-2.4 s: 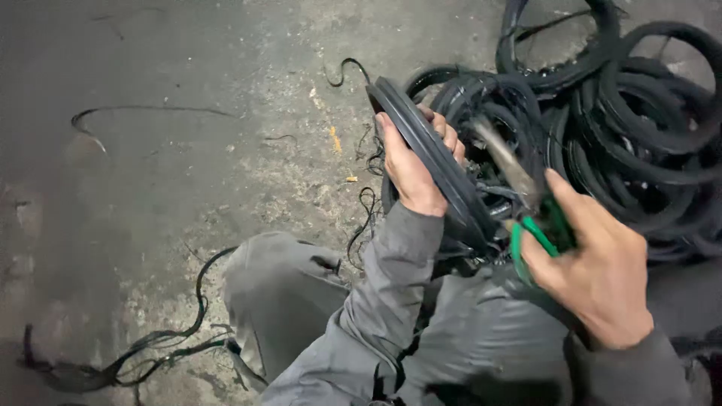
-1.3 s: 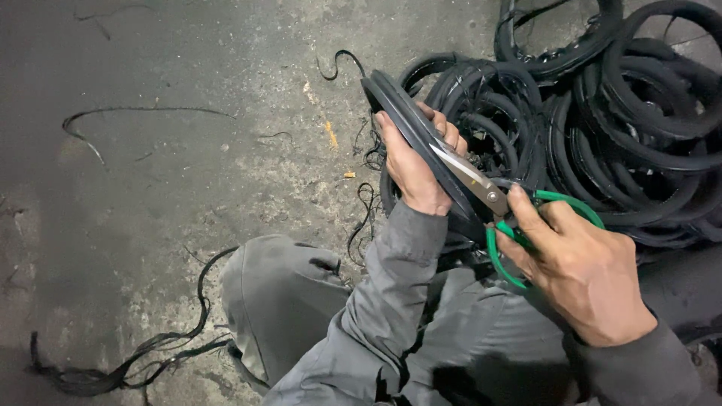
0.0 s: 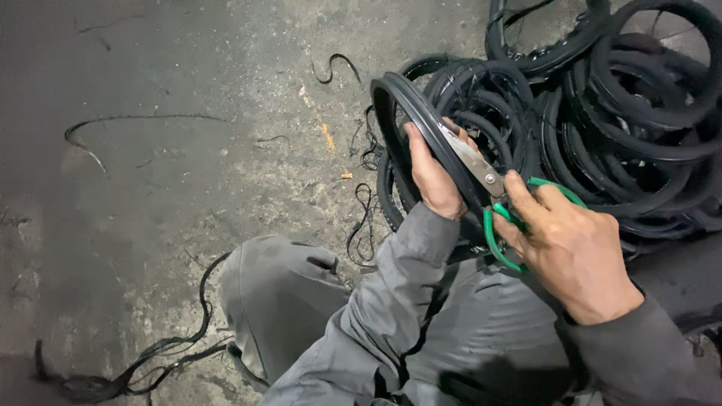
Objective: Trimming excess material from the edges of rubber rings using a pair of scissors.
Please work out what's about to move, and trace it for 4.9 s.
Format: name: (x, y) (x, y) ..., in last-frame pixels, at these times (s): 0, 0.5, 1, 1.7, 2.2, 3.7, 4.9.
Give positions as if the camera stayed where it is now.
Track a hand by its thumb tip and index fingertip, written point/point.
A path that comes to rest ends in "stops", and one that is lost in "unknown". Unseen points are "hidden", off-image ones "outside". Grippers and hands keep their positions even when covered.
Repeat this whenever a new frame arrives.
black rubber ring: (435, 147) (421, 158) (417, 152) (427, 150) (432, 150) (414, 153) (421, 150)
green-handled scissors: (494, 184) (524, 184) (492, 199) (491, 192) (492, 189) (487, 200) (488, 193)
left hand: (403, 126)/(450, 129) (352, 110)/(406, 105) (363, 118)/(415, 112) (380, 120)/(433, 119) (393, 120)/(445, 127) (360, 118)/(417, 114) (375, 122)/(432, 119)
right hand: (495, 222)/(508, 176) (522, 211)/(544, 170) (493, 236)/(505, 187) (495, 232)/(504, 185) (494, 228)/(506, 182) (490, 236)/(501, 188) (489, 232)/(501, 184)

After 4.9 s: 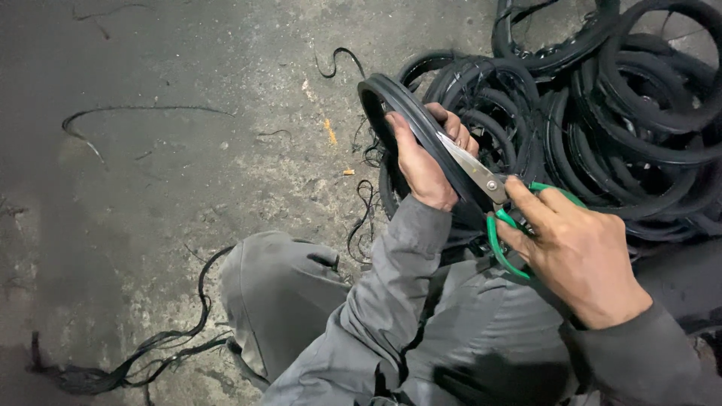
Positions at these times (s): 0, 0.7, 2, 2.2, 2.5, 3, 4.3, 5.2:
green-handled scissors: (495, 189) (501, 182) (491, 199) (489, 196) (488, 194) (491, 192) (506, 203) (495, 199)
left hand: (382, 115)/(440, 113) (412, 122)/(466, 124) (355, 110)/(408, 102) (357, 109)/(410, 103) (359, 110)/(414, 104) (369, 114)/(422, 107) (359, 108)/(417, 103) (372, 115)/(430, 113)
right hand: (496, 229)/(509, 180) (500, 220)/(515, 177) (495, 236)/(508, 186) (493, 236)/(505, 186) (493, 235)/(506, 185) (491, 232)/(507, 184) (507, 235)/(523, 189) (496, 238)/(512, 190)

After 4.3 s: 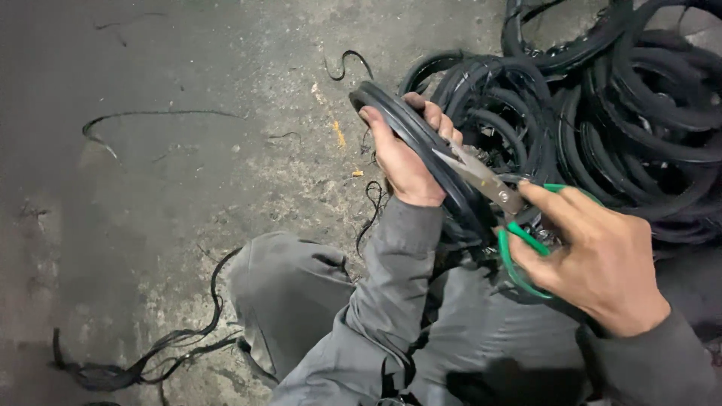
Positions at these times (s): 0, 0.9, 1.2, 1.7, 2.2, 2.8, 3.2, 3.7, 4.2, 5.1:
black rubber ring: (424, 156) (424, 150) (425, 151) (429, 148) (437, 147) (431, 155) (413, 156) (412, 153) (416, 151) (429, 146)
green-handled scissors: (508, 201) (498, 196) (497, 195) (499, 191) (500, 187) (496, 187) (498, 205) (491, 201) (488, 198) (492, 187)
left hand: (359, 110)/(416, 103) (371, 116)/(429, 111) (376, 116)/(432, 113) (384, 118)/(441, 115) (401, 121)/(454, 123) (374, 115)/(433, 109) (351, 114)/(408, 107) (359, 117)/(417, 112) (366, 121)/(428, 117) (392, 127)/(447, 129)
right hand: (511, 233)/(524, 185) (500, 236)/(514, 186) (500, 236)/(514, 185) (498, 233)/(514, 187) (499, 228)/(517, 185) (498, 225)/(512, 182) (501, 239)/(513, 193) (491, 238)/(505, 186) (488, 236)/(504, 185) (491, 228)/(507, 181)

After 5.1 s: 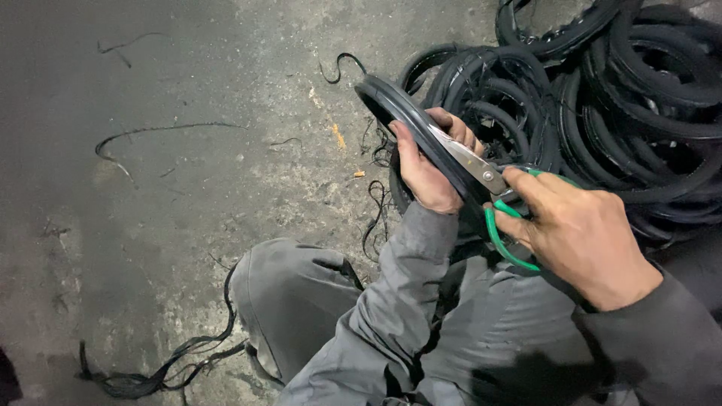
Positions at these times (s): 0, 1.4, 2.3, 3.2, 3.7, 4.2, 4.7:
left hand: (389, 124)/(444, 123) (364, 115)/(422, 104) (380, 120)/(439, 110) (401, 122)/(462, 120) (363, 118)/(416, 105) (361, 117)/(416, 107) (365, 120)/(420, 110)

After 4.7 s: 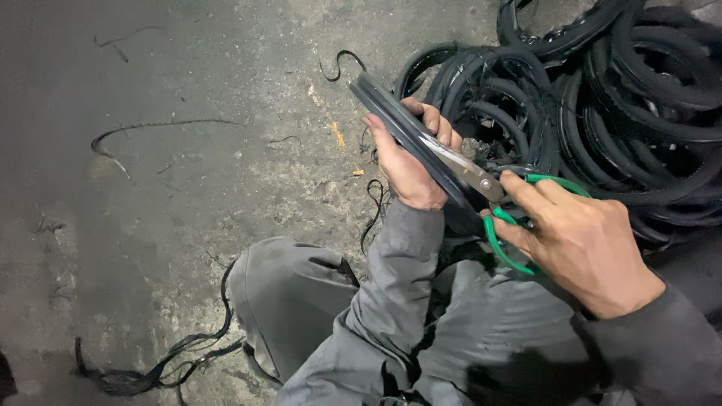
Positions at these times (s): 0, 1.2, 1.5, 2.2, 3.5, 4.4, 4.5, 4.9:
black rubber ring: (414, 144) (427, 142) (430, 140) (444, 141) (428, 136) (426, 142) (422, 143) (441, 139)
green-handled scissors: (490, 187) (497, 184) (498, 183) (504, 172) (502, 181) (495, 182) (495, 181) (505, 172)
left hand: (361, 118)/(417, 109) (384, 119)/(441, 117) (387, 120)/(444, 117) (415, 122)/(468, 123) (397, 129)/(452, 121) (371, 111)/(419, 105) (369, 111)/(417, 106) (415, 121)/(461, 117)
right hand: (495, 227)/(506, 175) (504, 223)/(504, 159) (506, 220)/(506, 158) (505, 210)/(514, 153) (501, 222)/(514, 159) (500, 222)/(505, 164) (500, 223)/(503, 164) (504, 210)/(517, 157)

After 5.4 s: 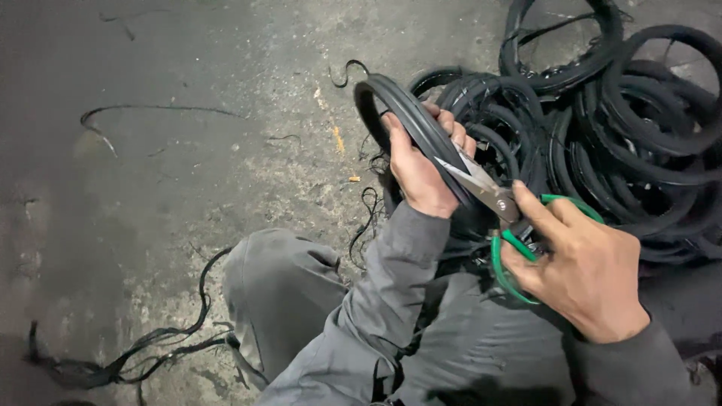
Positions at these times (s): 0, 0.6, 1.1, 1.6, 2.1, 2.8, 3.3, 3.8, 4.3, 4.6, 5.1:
black rubber ring: (428, 147) (435, 146) (443, 147) (435, 161) (422, 146) (430, 150) (437, 151) (431, 161) (427, 157) (431, 157) (434, 158)
left hand: (384, 113)/(432, 113) (401, 123)/(454, 126) (416, 131)/(466, 137) (383, 114)/(433, 112) (377, 115)/(428, 107) (387, 121)/(439, 117) (408, 133)/(457, 134) (370, 121)/(423, 117) (373, 124)/(429, 120) (380, 127)/(438, 127) (386, 128)/(442, 127)
right hand: (503, 243)/(513, 188) (498, 241)/(513, 183) (500, 237)/(518, 179) (506, 228)/(520, 177) (502, 235)/(514, 185) (500, 235)/(514, 184) (502, 236)/(516, 182) (499, 232)/(511, 184) (501, 243)/(515, 190) (496, 239)/(514, 187) (498, 235)/(515, 184)

